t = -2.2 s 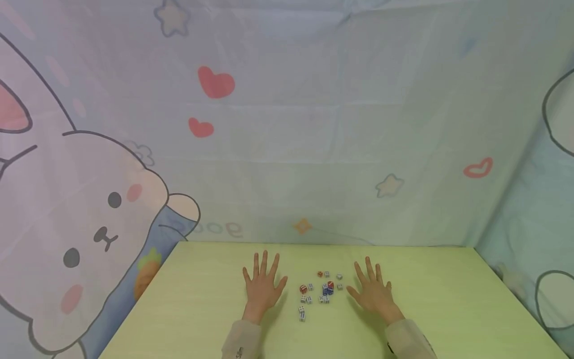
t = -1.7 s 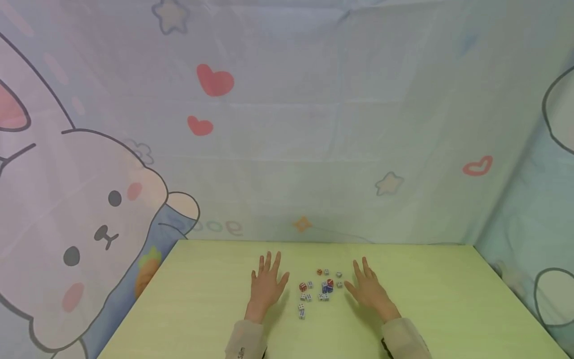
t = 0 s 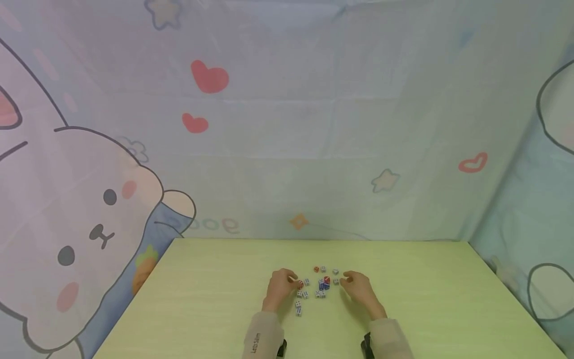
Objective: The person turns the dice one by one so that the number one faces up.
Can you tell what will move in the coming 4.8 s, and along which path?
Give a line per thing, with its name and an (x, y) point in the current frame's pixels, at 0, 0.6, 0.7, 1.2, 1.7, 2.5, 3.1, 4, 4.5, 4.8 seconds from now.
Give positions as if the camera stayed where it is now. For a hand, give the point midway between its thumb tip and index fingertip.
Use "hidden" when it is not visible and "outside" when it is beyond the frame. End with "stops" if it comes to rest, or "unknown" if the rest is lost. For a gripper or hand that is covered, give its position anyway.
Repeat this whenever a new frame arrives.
right hand: (338, 272) (335, 272) (334, 272) (331, 274) (332, 276) stops

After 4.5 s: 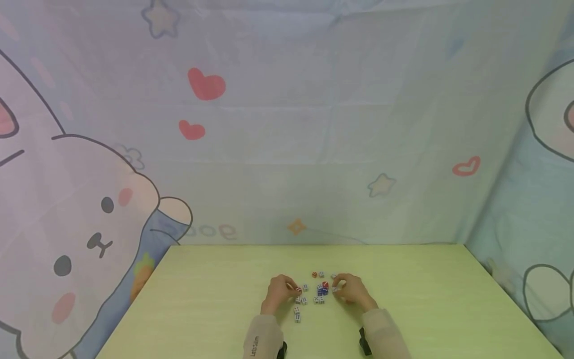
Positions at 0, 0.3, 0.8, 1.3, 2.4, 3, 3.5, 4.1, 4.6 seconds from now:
small white die: (335, 289) (336, 289) (336, 290) (335, 292) (334, 289) (335, 289) (350, 284) (362, 279) (363, 280)
right hand: (329, 283) (331, 284) (331, 283) (331, 282) (328, 284) (329, 283) (342, 278) (354, 272) (354, 271)

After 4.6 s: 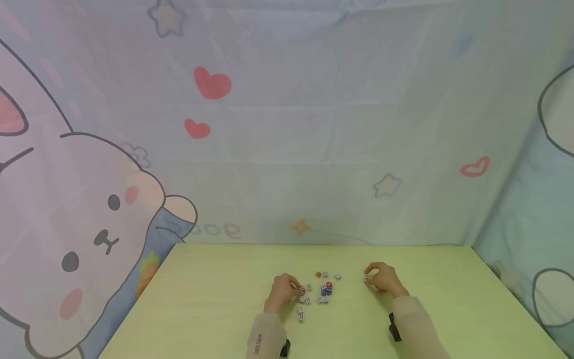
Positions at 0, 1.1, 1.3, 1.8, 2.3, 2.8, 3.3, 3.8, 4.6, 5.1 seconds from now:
right hand: (358, 271) (332, 271) (332, 272) (332, 276) stops

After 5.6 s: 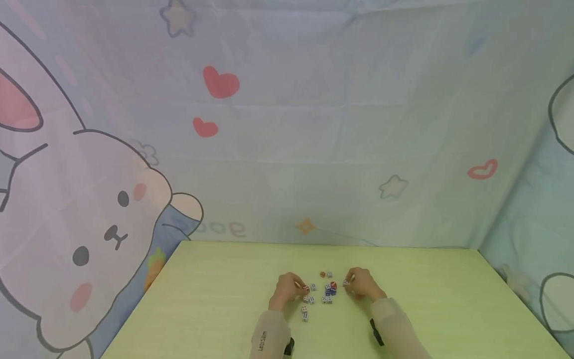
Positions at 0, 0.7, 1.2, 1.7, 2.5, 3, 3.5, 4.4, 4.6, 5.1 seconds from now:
small white die: (345, 283) (344, 282) (345, 282) (354, 275) (363, 276) (363, 278) (364, 280) hidden hidden hidden
right hand: (340, 278) (337, 277) (338, 277) (347, 270) (356, 273) (356, 274) (354, 266) (329, 277) stops

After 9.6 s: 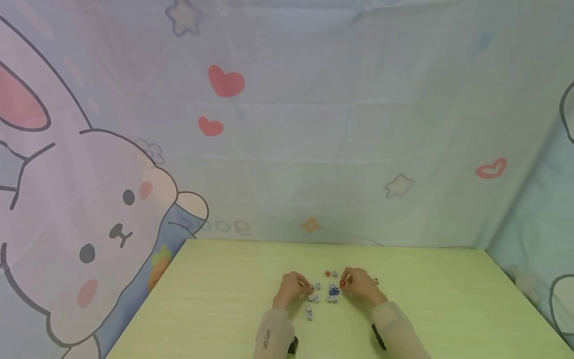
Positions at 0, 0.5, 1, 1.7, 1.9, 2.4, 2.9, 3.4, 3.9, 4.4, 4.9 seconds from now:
red die with white pips: (343, 283) (357, 271) (359, 275) (356, 278) hidden hidden hidden hidden hidden hidden hidden
right hand: (336, 278) (350, 266) (352, 270) (348, 270) (344, 266) (330, 266) (329, 269) (331, 275) stops

